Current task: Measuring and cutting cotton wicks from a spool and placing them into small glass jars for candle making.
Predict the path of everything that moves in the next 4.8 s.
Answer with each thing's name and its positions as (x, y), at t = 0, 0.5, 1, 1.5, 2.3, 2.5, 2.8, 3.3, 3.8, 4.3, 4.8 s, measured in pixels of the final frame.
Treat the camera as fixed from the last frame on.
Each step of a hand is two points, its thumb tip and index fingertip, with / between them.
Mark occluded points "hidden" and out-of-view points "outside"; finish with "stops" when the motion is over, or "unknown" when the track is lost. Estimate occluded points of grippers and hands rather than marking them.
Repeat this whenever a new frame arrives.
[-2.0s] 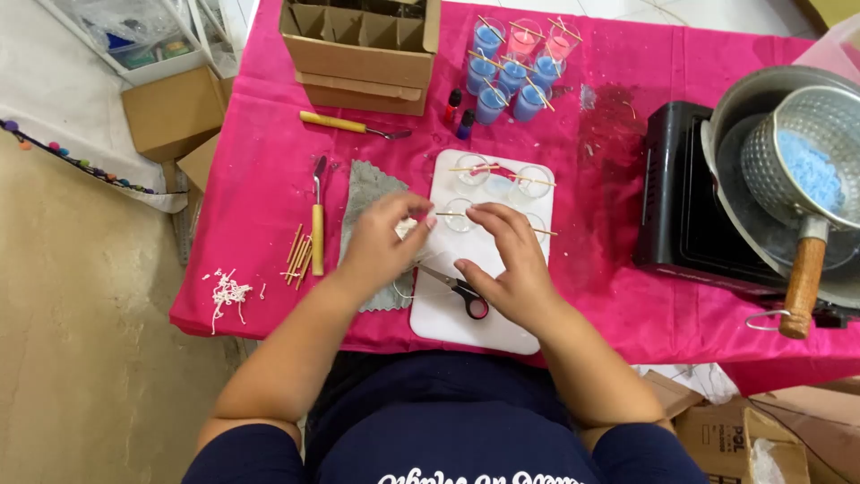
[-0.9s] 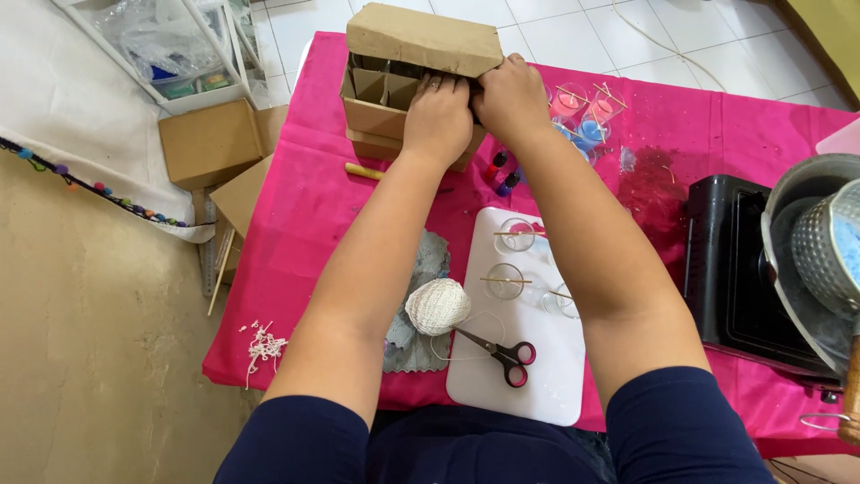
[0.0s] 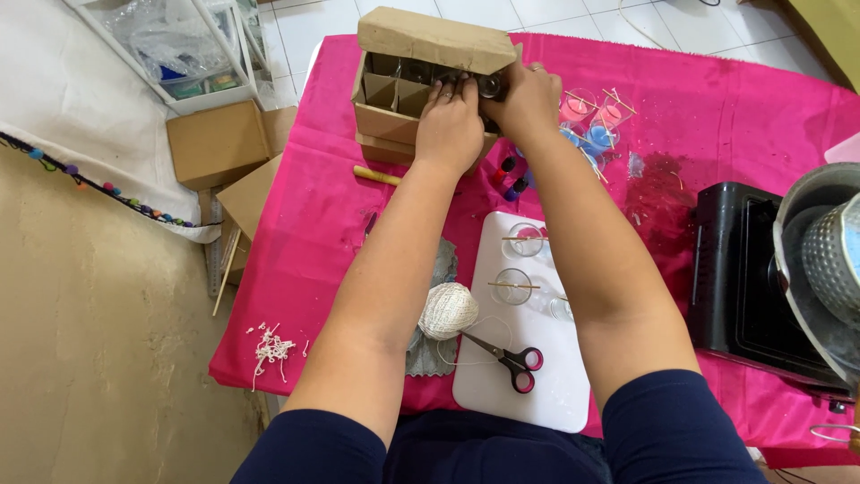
small clear glass jar: (492, 86) (519, 114) (563, 275) (541, 387) (539, 369) (537, 367) (534, 354) (536, 369) (540, 377) (548, 392) (543, 407)
left hand: (471, 114)/(469, 77) (472, 118)/(472, 89) (535, 296)/(544, 218) (565, 417)/(570, 376) (526, 379)/(537, 347) (518, 369)/(537, 350) (511, 360)/(520, 347) (530, 368)/(525, 355) (511, 350)/(520, 343) (536, 380)/(538, 355) (516, 352)/(517, 349)
right hand: (480, 95)/(495, 68) (525, 121)/(548, 72) (602, 276)/(576, 262) (558, 345)/(552, 356) (517, 382)/(539, 344) (520, 379)/(537, 342) (525, 378)/(541, 335) (529, 389)/(532, 342) (545, 402)/(540, 347) (568, 411)/(543, 340) (557, 437)/(542, 345)

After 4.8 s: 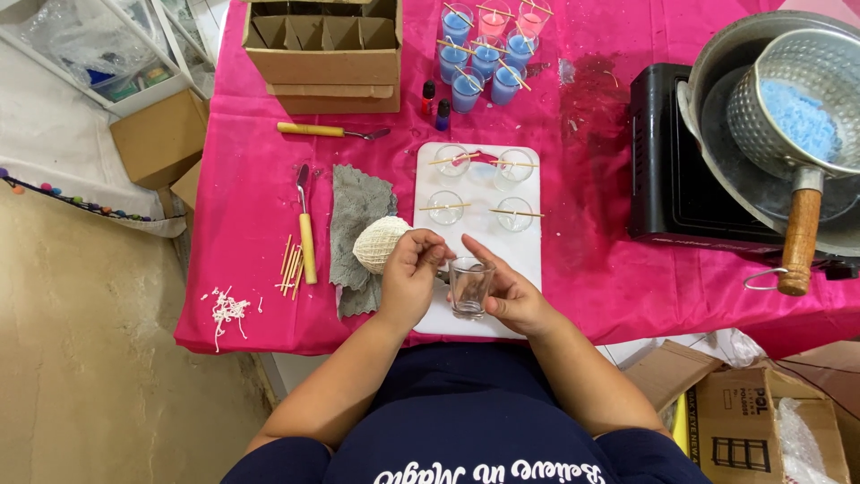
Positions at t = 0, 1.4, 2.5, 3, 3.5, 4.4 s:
small clear glass jar: (469, 288) (471, 246) stops
small metal spatula with yellow wooden handle: (306, 227) (306, 227) (306, 227) (306, 227) (289, 222) (300, 220)
left hand: (442, 246)/(442, 242) (399, 267)/(397, 262) (280, 283)/(277, 281) (289, 275)/(282, 279) (268, 278)/(266, 280) (414, 256)/(416, 247)
right hand: (483, 309)/(467, 235) (438, 280)/(453, 286) (320, 285)/(305, 277) (320, 285)/(307, 275) (309, 286)/(302, 265) (462, 245)/(458, 240)

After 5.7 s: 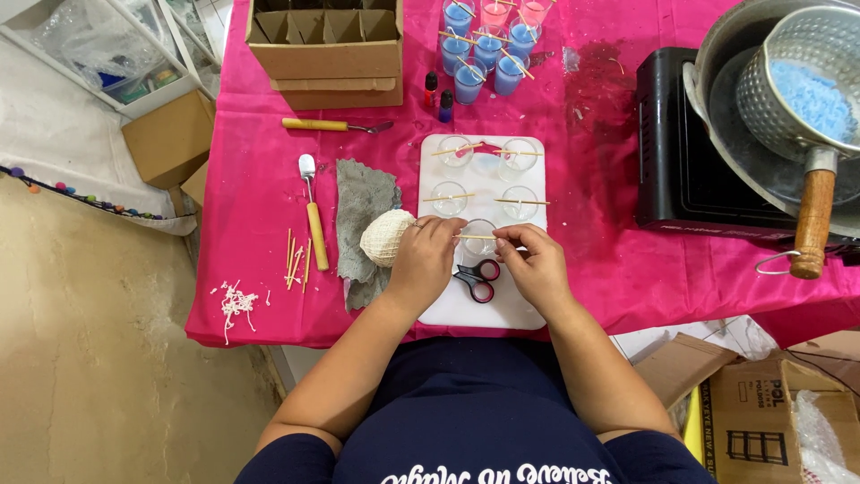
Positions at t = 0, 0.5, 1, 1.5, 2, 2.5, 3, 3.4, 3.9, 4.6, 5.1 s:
ball of white cotton string: (387, 238) (399, 234) (402, 241) (405, 251) (335, 236) (361, 232) (393, 240) stops
black and pink scissors: (470, 276) (470, 276) (465, 281) (486, 284) stops
length of white cotton wick: hidden hidden hidden hidden (419, 289) (454, 273) (456, 297) (465, 293) (469, 276) (459, 258) (462, 267)
left hand: (456, 235)/(465, 224) (407, 232)/(401, 212) (410, 263)/(389, 218) (412, 275)/(387, 219) (349, 254)/(302, 209) (376, 250)/(341, 211) (447, 281)/(441, 253) (467, 301)/(464, 289) (425, 285)/(425, 282) (382, 261)/(379, 264) (460, 287)/(469, 269)
right hand: (501, 241)/(497, 233) (498, 261)/(503, 259) (478, 294)/(469, 280) (450, 309)/(447, 262) (468, 298)/(462, 290) (519, 276)/(514, 272) (475, 295)/(474, 291) (483, 293)/(479, 289) (517, 267)/(512, 267) (532, 258)/(528, 255) (466, 285)/(463, 283)

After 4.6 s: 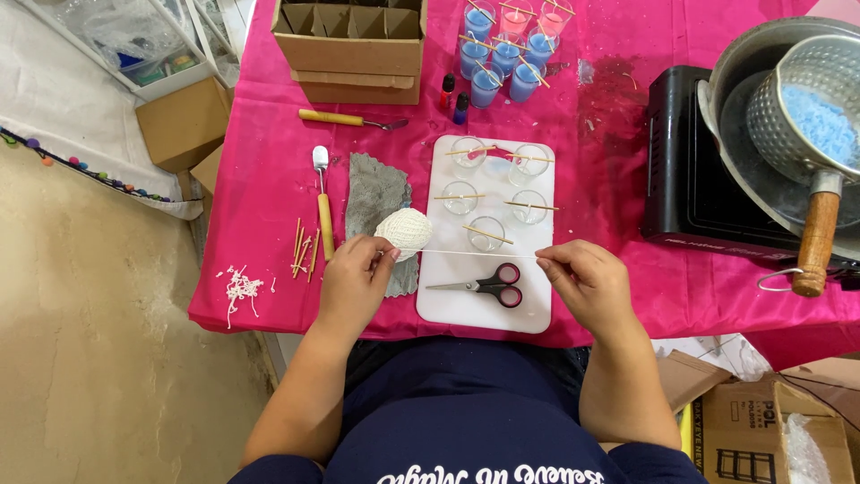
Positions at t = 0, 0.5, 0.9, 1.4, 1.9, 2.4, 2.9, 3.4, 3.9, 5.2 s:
thin wooden stick: (488, 235) (488, 235) (488, 235) (487, 229) (500, 218) (487, 240) (490, 237) (492, 242) (486, 245) (488, 265)
length of white cotton wick: (469, 253) (472, 262) (473, 269) (460, 240) (465, 223) (490, 234) (493, 244) (495, 252) (489, 253) (496, 273)
left hand: (393, 252)/(390, 254) (469, 281)/(478, 265) (468, 271)/(471, 271) (455, 245)/(459, 248) (458, 232)/(463, 232) (485, 238)/(489, 237) (487, 245)/(494, 244) (501, 262)/(502, 249) (501, 266)/(498, 248) (497, 253)/(498, 250)
right hand: (541, 257)/(537, 254) (474, 280)/(471, 278) (482, 262)/(481, 260) (496, 235)/(497, 229) (507, 223)/(505, 220) (489, 249)/(489, 229) (493, 246)/(495, 235) (505, 247)/(500, 242) (500, 247)/(496, 243) (506, 258)/(502, 260)

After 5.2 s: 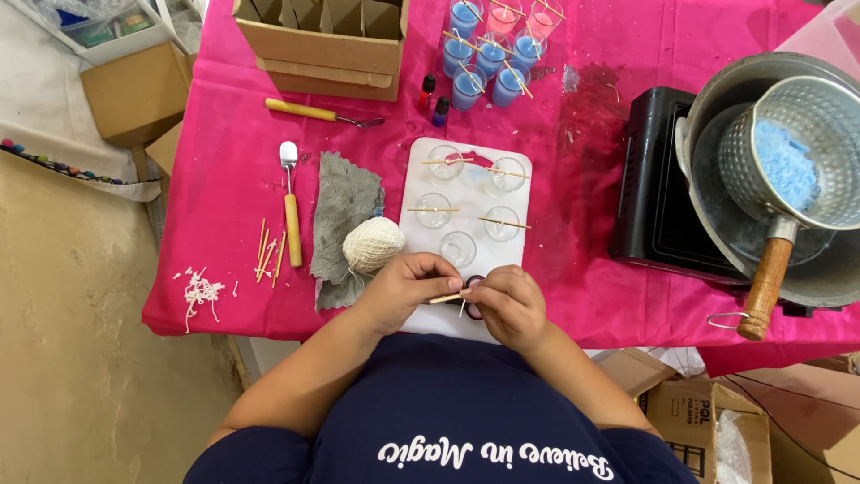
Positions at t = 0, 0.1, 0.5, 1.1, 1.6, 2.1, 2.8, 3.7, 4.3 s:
thin wooden stick: (454, 296) (459, 287) (460, 272) (463, 267) (465, 269) (462, 272) (459, 291) (464, 264) (453, 282)
length of white cotton wick: (462, 304) (466, 296) (460, 275) (458, 271) (469, 279) (465, 280) (467, 298) (468, 272) hidden
left hand: (465, 283)/(466, 278) (462, 279)/(463, 275) (472, 287)/(467, 268) (469, 289)/(463, 263) (471, 284)/(475, 280) (454, 284)/(462, 276) (459, 278)/(462, 274) (468, 275)/(466, 275) (448, 273)/(442, 268)
right hand: (473, 290)/(468, 293) (478, 281)/(472, 285) (478, 271)/(473, 275) (481, 266)/(477, 270) (481, 266)/(477, 268) (478, 266)/(475, 271) (477, 278)/(470, 288) (479, 266)/(478, 268) (458, 282)/(459, 280)

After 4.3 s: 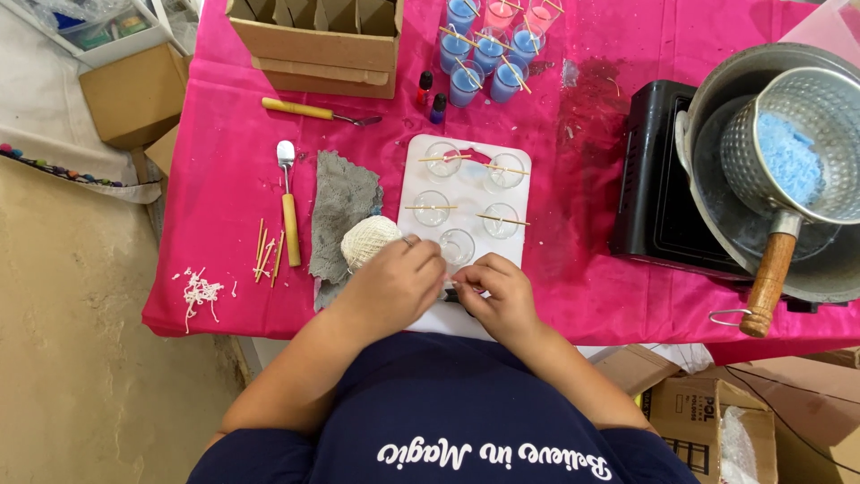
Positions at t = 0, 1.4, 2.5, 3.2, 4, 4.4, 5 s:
thin wooden stick: (451, 280) (440, 282) (449, 298) (440, 310) stops
length of white cotton wick: hidden (451, 278) (448, 281) (442, 292) stops
left hand: (446, 272)/(440, 267) (454, 291)/(445, 282) (450, 292)/(446, 277) (444, 309)/(441, 293) (440, 310)/(436, 302) (441, 302)/(436, 297) (441, 298)/(437, 305)
right hand: (457, 280)/(458, 279) (451, 288)/(456, 286) (447, 291)/(452, 282) (441, 304)/(452, 286) (439, 297)/(441, 294) (442, 295)/(445, 295) (448, 304)/(449, 300)

